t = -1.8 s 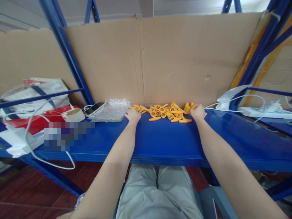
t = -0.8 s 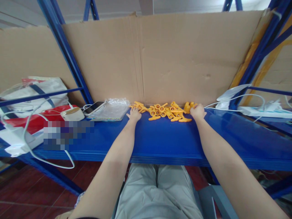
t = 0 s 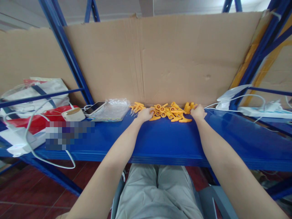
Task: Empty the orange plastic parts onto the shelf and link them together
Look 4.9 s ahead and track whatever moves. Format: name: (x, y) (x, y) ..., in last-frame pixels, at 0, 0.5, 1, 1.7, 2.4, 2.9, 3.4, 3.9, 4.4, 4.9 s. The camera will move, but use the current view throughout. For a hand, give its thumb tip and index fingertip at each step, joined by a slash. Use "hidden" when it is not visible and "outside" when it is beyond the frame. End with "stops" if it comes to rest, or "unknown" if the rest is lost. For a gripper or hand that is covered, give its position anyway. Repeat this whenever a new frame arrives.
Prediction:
orange T-shaped corkscrew: (151, 109) (148, 106) (152, 99) (166, 98) (161, 108) (161, 109) (160, 108) (160, 108) (157, 110) (156, 111)
left hand: (152, 112)/(154, 110) (144, 105)/(146, 104) (148, 100)/(149, 99) (161, 112)/(165, 107) (158, 110)/(161, 110) (162, 109)/(161, 111) (160, 110)/(159, 112) (164, 109)/(160, 113) (163, 107)/(161, 110) (161, 109)/(159, 111)
right hand: (193, 110)/(193, 107) (194, 110)/(193, 107) (178, 100)/(178, 103) (165, 105)/(163, 107) (161, 111)/(161, 110) (165, 107)/(163, 106) (164, 110)/(161, 107) (166, 106)/(163, 106) (168, 105)/(164, 104) (168, 107)/(163, 107)

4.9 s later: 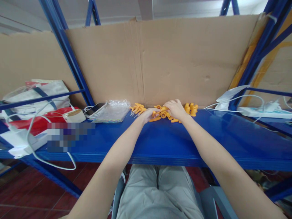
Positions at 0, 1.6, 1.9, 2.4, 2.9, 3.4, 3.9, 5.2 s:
orange T-shaped corkscrew: (156, 112) (140, 105) (140, 106) (139, 105) (139, 105) (139, 105) hidden hidden
orange plastic cap: (165, 109) (200, 110) stops
orange T-shaped corkscrew: hidden hidden hidden (163, 109) (163, 109) (163, 108) (165, 101) (163, 106)
left hand: (161, 110)/(159, 112) (145, 111)/(144, 106) (145, 113)/(143, 109) (143, 113)/(141, 108) (142, 113)/(140, 109) (143, 114)/(143, 109) (156, 110)/(157, 104) (159, 109)/(157, 111)
right hand: (168, 108)/(163, 108) (198, 113)/(198, 110) (200, 113)/(202, 110) (199, 103)/(196, 99) (163, 114)/(159, 110) (164, 112)/(161, 107) (163, 102)/(163, 99) (165, 101)/(168, 100)

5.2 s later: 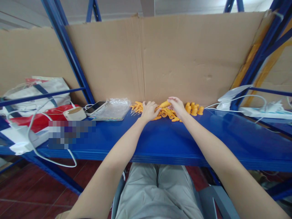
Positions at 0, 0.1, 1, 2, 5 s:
orange T-shaped corkscrew: (164, 105) (163, 106) (160, 107) (158, 108) (143, 107)
orange plastic cap: hidden hidden hidden (165, 107) (200, 109)
left hand: (160, 108)/(158, 110) (159, 109)/(157, 111) (160, 107)/(158, 112) (162, 107)/(156, 112) (148, 114)/(146, 107)
right hand: (166, 100)/(169, 99) (166, 102)/(167, 100) (167, 106)/(164, 105) (167, 106)/(163, 105) (199, 111)/(204, 109)

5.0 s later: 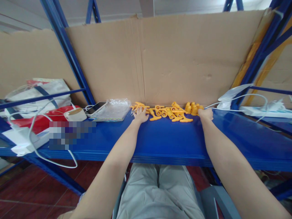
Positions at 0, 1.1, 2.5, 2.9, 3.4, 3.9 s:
orange T-shaped corkscrew: (155, 118) (155, 118) (158, 107) (160, 110) stops
left hand: (148, 115)/(146, 107) (145, 111)/(146, 107) (155, 109)/(158, 108) (158, 111)/(160, 113) stops
right hand: (199, 110)/(204, 108) (156, 121)/(153, 116) (161, 109)/(156, 106) (163, 109)/(161, 108) (163, 111)/(162, 110) (163, 112)/(162, 110)

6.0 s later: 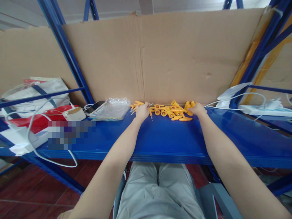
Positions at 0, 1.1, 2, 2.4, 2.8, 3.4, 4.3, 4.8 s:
left hand: (147, 107)/(149, 106) (154, 116)/(150, 108) (148, 113)/(146, 108) (151, 112)/(152, 107) (152, 113)/(157, 108) (152, 115)/(158, 107) (158, 114)/(164, 103) (160, 112)/(166, 101)
right hand: (187, 109)/(193, 105) (177, 107)/(177, 108) (173, 110)/(175, 110) (173, 110)/(175, 110) (173, 110)/(175, 110) (173, 110)/(175, 109) (163, 103)/(162, 105) (164, 104)/(163, 105)

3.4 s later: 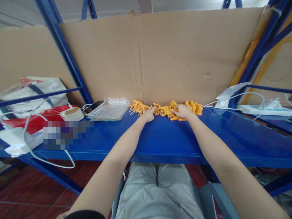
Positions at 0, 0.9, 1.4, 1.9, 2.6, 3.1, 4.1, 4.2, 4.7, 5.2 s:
orange T-shaped corkscrew: (156, 106) (156, 103) (160, 107) stops
left hand: (151, 115)/(157, 107) (156, 114)/(163, 103) (159, 112)/(165, 101) (155, 108)/(159, 108) (159, 106)/(159, 108) (159, 109)/(158, 111) (160, 107)/(159, 110) (160, 107)/(159, 110) (162, 106)/(161, 111) (163, 105)/(160, 111)
right hand: (172, 110)/(174, 109) (162, 103)/(161, 105) (163, 103)/(162, 105) (162, 106)/(160, 107) (165, 103)/(162, 104) (162, 108)/(160, 107) (162, 107)/(160, 106) (163, 106)/(161, 106) (164, 104)/(162, 104) (168, 102)/(165, 102)

